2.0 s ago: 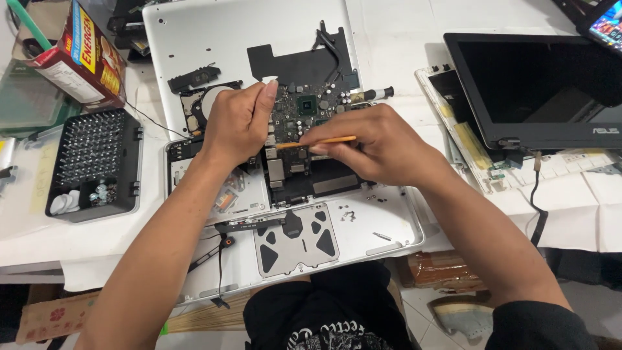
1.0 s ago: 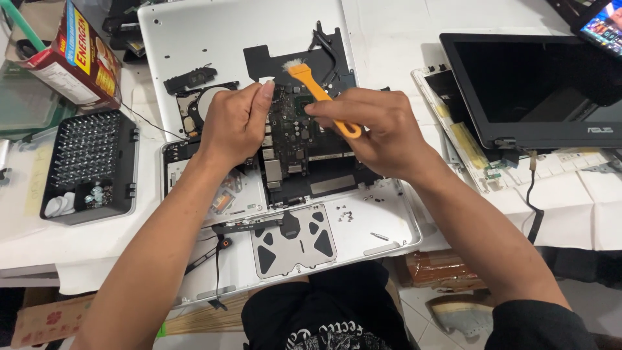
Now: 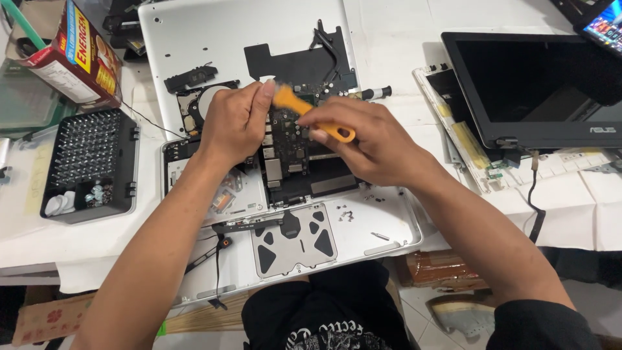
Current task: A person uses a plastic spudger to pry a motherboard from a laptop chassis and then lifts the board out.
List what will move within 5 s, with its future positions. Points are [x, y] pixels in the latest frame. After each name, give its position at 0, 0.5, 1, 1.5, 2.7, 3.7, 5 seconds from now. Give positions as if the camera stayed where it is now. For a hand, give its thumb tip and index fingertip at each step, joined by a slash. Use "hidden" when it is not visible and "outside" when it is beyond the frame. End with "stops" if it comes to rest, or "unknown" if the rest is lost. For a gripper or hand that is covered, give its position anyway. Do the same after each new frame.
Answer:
orange-handled brush: [313, 113] [316, 138] [334, 106] [357, 96] [366, 95] [354, 115] [314, 125]
right hand: [317, 131]/[298, 127] [319, 146]/[305, 151] [337, 116]/[324, 124] [354, 100]/[345, 112] [366, 94]/[353, 104] [350, 112]/[345, 123] [316, 141]/[300, 135]

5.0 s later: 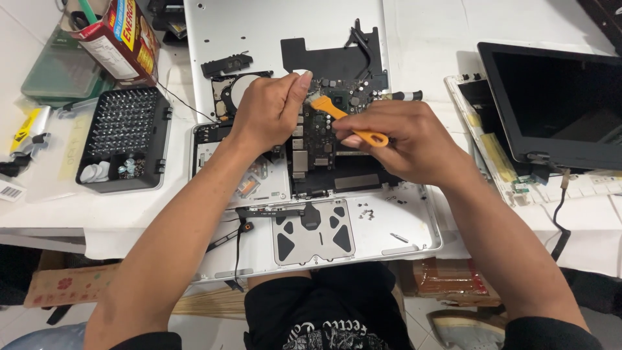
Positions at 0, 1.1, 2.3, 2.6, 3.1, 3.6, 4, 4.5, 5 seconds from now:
orange-handled brush: [347, 120] [348, 173] [358, 150] [353, 148] [359, 133] [363, 123] [366, 100] [373, 106] [378, 93]
right hand: [346, 135]/[332, 128] [348, 194]/[338, 198] [357, 151]/[355, 168] [361, 147]/[345, 154] [362, 131]/[346, 136] [363, 120]/[350, 120] [368, 104]/[355, 94] [376, 114]/[367, 104] [373, 103]/[361, 101]

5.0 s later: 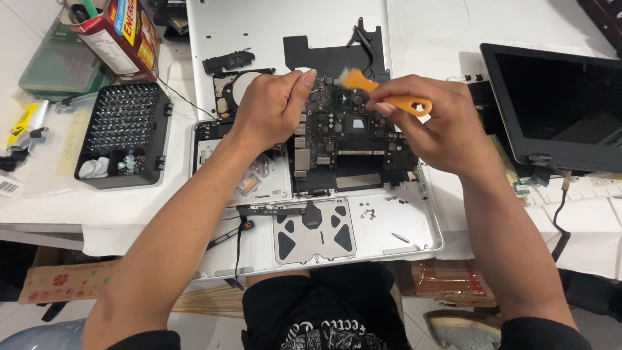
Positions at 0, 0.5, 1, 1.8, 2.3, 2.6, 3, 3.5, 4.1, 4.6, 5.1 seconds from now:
orange-handled brush: [384, 92] [407, 87] [422, 82] [392, 105] [376, 123] [369, 129] [374, 132] [401, 118] [421, 103] [423, 105] [448, 98]
right hand: [378, 102]/[367, 99] [397, 89]/[388, 93] [411, 79]/[410, 85] [384, 104]/[383, 114] [369, 132]/[365, 132] [362, 134]/[357, 143] [368, 136]/[362, 144] [390, 114]/[389, 123] [410, 91]/[406, 108] [408, 97]/[413, 117] [431, 88]/[445, 107]

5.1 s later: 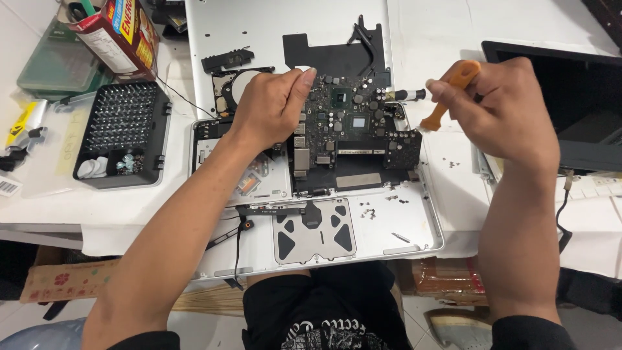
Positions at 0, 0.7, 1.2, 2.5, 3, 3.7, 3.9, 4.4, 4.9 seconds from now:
orange-handled brush: [449, 95] [455, 98] [433, 106] [418, 117] [413, 107] [397, 105] [387, 111] [382, 136] [403, 101]
right hand: [432, 85]/[446, 105] [440, 86]/[452, 112] [417, 98]/[430, 122] [400, 113]/[400, 129] [400, 98]/[397, 108] [388, 104]/[383, 106] [381, 117]/[373, 114] [374, 144]/[368, 144] [393, 97]/[387, 101]

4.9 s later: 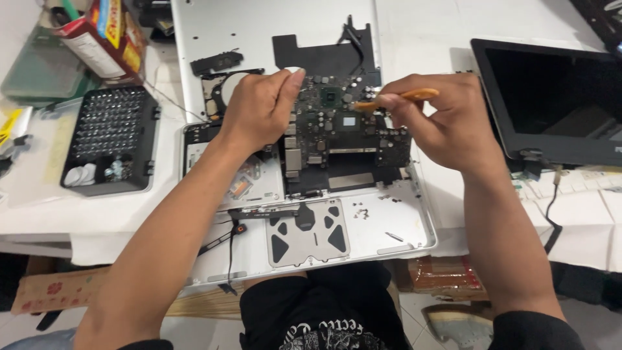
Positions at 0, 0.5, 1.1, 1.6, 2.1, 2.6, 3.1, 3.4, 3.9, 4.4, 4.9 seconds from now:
orange-handled brush: [394, 100] [397, 98] [406, 83] [400, 87] [403, 86] [416, 73] [424, 68] [392, 85] [375, 105] [365, 110] [369, 105]
right hand: [384, 96]/[378, 101] [387, 94]/[382, 99] [403, 79]/[391, 78] [393, 84]/[386, 84] [398, 80]/[390, 84] [413, 63]/[402, 74] [423, 59]/[408, 67] [382, 94]/[377, 85] [368, 117]/[361, 105] [360, 126]/[352, 116] [362, 117]/[356, 108]

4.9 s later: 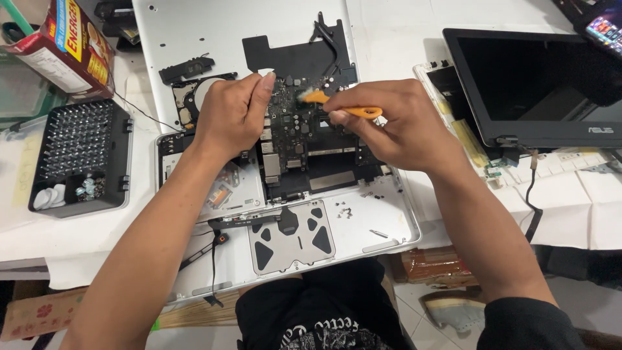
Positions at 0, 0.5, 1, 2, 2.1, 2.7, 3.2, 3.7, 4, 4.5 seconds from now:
orange-handled brush: [339, 104] [341, 100] [340, 105] [319, 111] [316, 106] [315, 144] [321, 169] [320, 149] stops
right hand: [333, 117]/[327, 108] [336, 115]/[327, 107] [336, 120]/[326, 113] [320, 131]/[305, 122] [317, 130]/[302, 116] [316, 161]/[301, 155] [325, 179]/[316, 187] [317, 160]/[306, 160] stops

